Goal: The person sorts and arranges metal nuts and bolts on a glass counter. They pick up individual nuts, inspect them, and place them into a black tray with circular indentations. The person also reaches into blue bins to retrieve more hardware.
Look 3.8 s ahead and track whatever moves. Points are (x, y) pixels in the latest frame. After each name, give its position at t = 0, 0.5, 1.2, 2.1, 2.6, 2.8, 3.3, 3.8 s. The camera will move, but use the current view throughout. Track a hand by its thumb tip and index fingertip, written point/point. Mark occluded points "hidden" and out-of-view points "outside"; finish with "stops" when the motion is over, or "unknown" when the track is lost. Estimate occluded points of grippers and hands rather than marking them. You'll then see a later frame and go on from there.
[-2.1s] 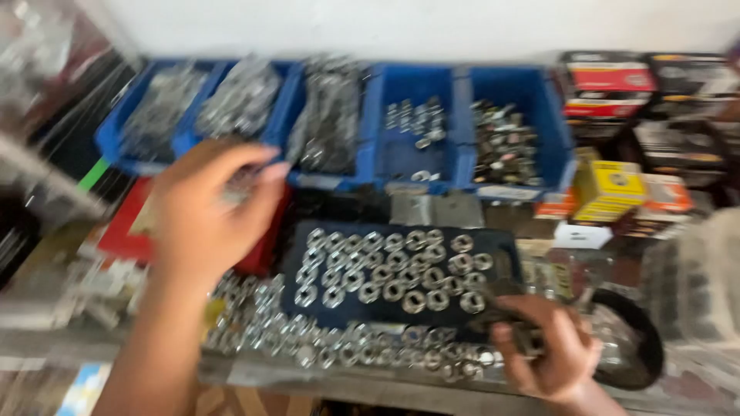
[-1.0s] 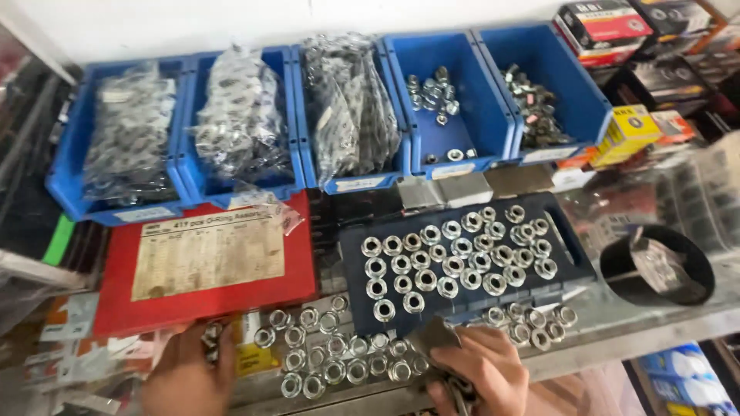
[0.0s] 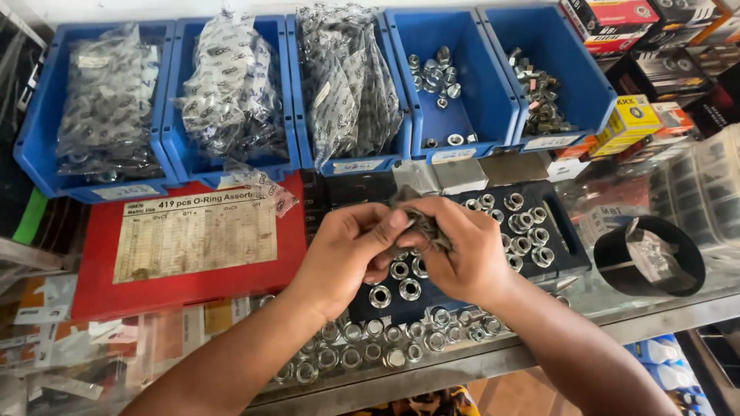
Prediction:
grey-brown cleaning rag: (421, 225) (446, 212) (425, 221) hidden hidden outside (374, 265) (386, 298)
silver flange nut: (359, 204) (404, 210) (406, 218) hidden hidden hidden hidden hidden
silver flange nut: (331, 231) (358, 226) (370, 248) (318, 254) (334, 252) (340, 253) (358, 259) (377, 266)
left hand: (393, 213)/(400, 238) (407, 219)/(402, 212) (410, 247)/(399, 223) (320, 271)/(345, 254) (344, 260)/(355, 234) (328, 251)/(358, 246) (344, 259)/(369, 268) (362, 273)/(374, 258)
right hand: (420, 231)/(410, 205) (450, 181)/(435, 186) (424, 213)/(414, 206) (470, 65)/(464, 60) (460, 48)/(459, 50) outside (358, 295)/(370, 260) (383, 292)/(394, 280)

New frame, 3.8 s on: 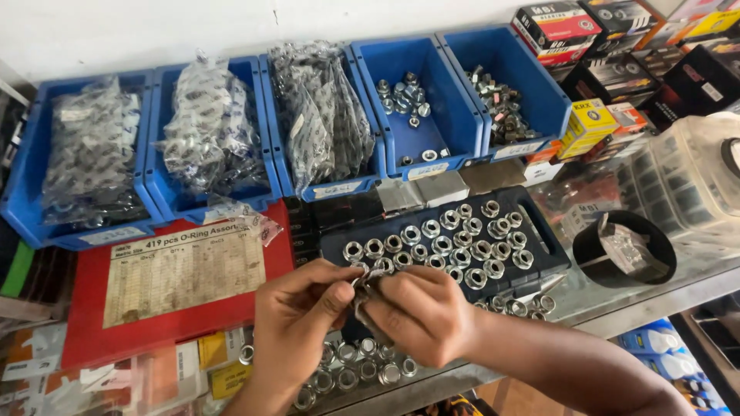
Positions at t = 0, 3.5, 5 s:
grey-brown cleaning rag: (369, 306) (454, 247) (406, 183)
right hand: (366, 301)/(374, 288) (432, 247)/(429, 231) (407, 205)/(401, 175)

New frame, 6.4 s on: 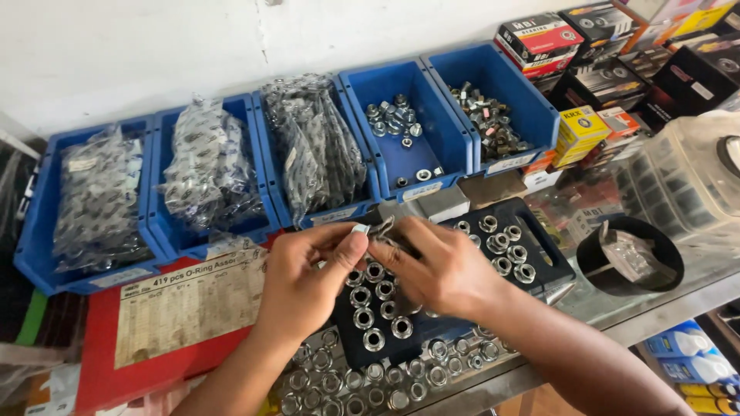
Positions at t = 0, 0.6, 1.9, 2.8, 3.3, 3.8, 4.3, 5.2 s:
grey-brown cleaning rag: (397, 243) (427, 323) (417, 329) (445, 152) (442, 183) (437, 222) (402, 270) (456, 247)
silver flange nut: (360, 231) (376, 254) (351, 241) (394, 80) hidden hidden hidden hidden
silver flange nut: hidden (323, 280) hidden (250, 229) (266, 210) (305, 212) (375, 249) (390, 240)
left hand: (361, 241)/(364, 227) (384, 275)/(378, 235) (351, 263)/(357, 240) (281, 253)/(279, 211) (278, 221)/(278, 209) (316, 226)/(327, 186) (376, 264)/(385, 242) (384, 248)/(392, 226)
right hand: (393, 270)/(366, 235) (408, 282)/(379, 261) (390, 279)/(372, 248) (389, 105)/(400, 72) (373, 98)/(364, 82) (404, 173)/(408, 169) (407, 287)/(394, 253) (459, 245)/(449, 211)

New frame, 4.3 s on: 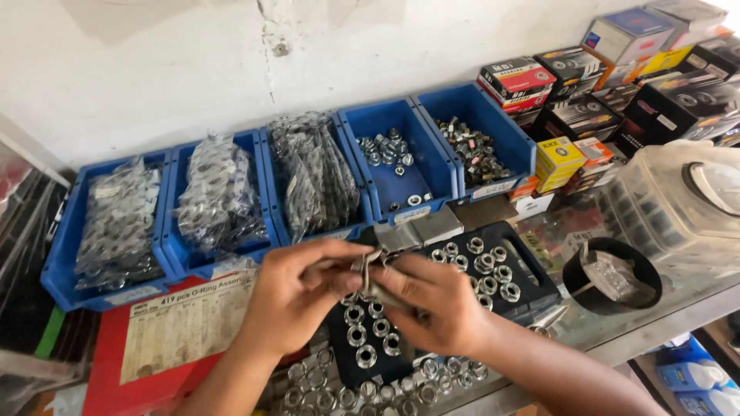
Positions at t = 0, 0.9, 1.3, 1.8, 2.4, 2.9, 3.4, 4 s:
grey-brown cleaning rag: (385, 285) (428, 260) (422, 253) (405, 310) (385, 332) (423, 293) (464, 267) (534, 315)
silver flange nut: (360, 266) (375, 258) (367, 258) (352, 251) (394, 235) (433, 221) (512, 173) (441, 166)
left hand: (360, 279)/(369, 260) (369, 266)/(377, 246) (360, 268)/(370, 244) (351, 264)/(352, 234) (375, 293)/(376, 276) (409, 231)/(410, 217) (511, 184)/(482, 157) (412, 164)/(387, 88)
right hand: (391, 302)/(377, 270) (431, 259)/(422, 228) (430, 207)/(415, 171) (399, 244)/(393, 224) (424, 348)/(378, 300) (423, 254)/(424, 236) (503, 187)/(514, 156) (447, 177)/(433, 99)

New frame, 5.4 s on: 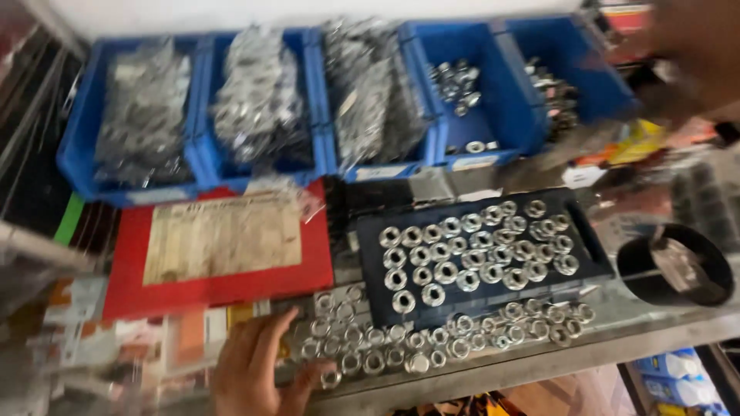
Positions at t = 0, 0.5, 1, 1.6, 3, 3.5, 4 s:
grey-brown cleaning rag: (584, 141) hidden hidden (473, 286) (605, 280) (544, 340) (512, 372)
silver flange nut: hidden hidden (305, 356) (283, 282) (423, 220) hidden hidden
left hand: (330, 365)/(288, 310) (332, 393)/(312, 338) (301, 381)/(301, 355) (272, 302)/(283, 261) (429, 236)/(434, 206) (456, 56)/(459, 57) (478, 36)/(477, 25)

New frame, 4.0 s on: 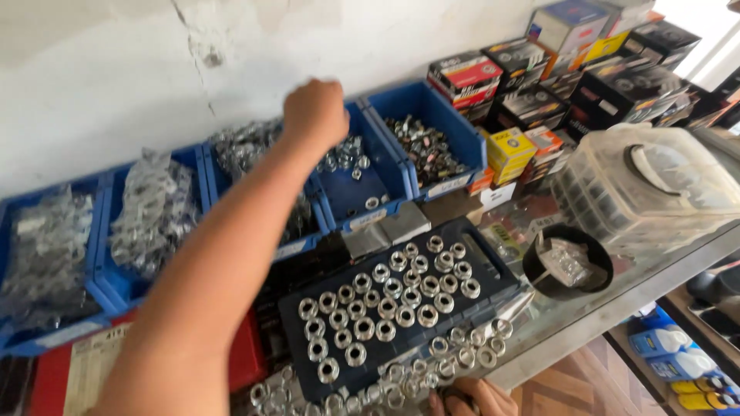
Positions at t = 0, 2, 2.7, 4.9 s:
grey-brown cleaning rag: (453, 403) outside (396, 205) (414, 354)
right hand: (430, 388)/(447, 394) outside (330, 186)/(334, 157) (434, 351)/(400, 329)

